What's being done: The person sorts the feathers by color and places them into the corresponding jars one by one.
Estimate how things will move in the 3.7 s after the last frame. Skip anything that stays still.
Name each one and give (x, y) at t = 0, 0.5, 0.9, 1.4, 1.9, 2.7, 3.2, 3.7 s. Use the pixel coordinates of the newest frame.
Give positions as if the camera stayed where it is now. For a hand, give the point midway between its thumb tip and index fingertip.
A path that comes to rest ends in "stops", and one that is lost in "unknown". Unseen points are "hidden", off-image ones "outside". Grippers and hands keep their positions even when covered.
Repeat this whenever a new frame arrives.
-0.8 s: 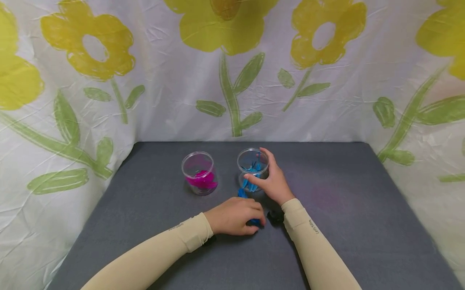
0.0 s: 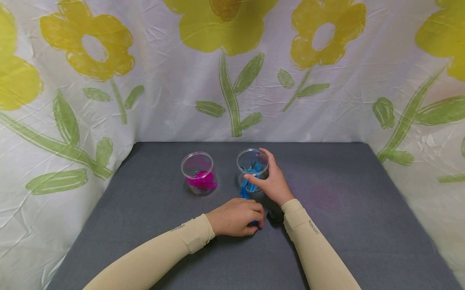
blue feather: (254, 223) (254, 224) (252, 220) (247, 209) (236, 187) (244, 158) (247, 157) (249, 158)
left hand: (255, 227) (256, 227) (256, 224) (253, 214) (249, 193) (241, 144) (244, 140) (246, 141)

